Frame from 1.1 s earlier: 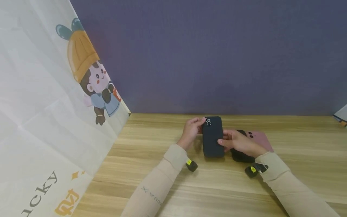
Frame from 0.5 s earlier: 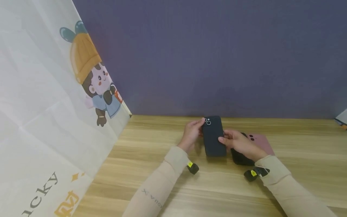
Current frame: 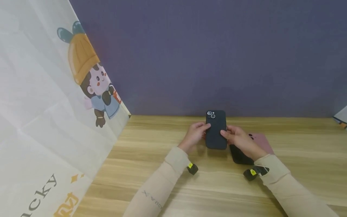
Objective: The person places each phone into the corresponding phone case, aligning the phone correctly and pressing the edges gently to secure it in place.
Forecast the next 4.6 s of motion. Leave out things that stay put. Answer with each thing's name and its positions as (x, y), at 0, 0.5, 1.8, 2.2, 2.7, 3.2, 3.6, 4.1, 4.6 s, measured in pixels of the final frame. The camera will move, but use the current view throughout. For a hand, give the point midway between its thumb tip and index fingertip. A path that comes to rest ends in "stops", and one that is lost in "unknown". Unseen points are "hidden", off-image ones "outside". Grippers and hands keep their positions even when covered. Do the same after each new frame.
phone in dark navy case: (216, 130) (216, 129) (218, 128) (217, 129) (217, 133) (216, 136) (217, 139) (218, 142) (217, 144)
left hand: (213, 126) (214, 129) (215, 128) (215, 129) (214, 134) (212, 132) (217, 139) (220, 145) (219, 148)
right hand: (221, 130) (222, 128) (223, 126) (222, 128) (223, 133) (225, 131) (223, 134) (220, 140) (222, 142)

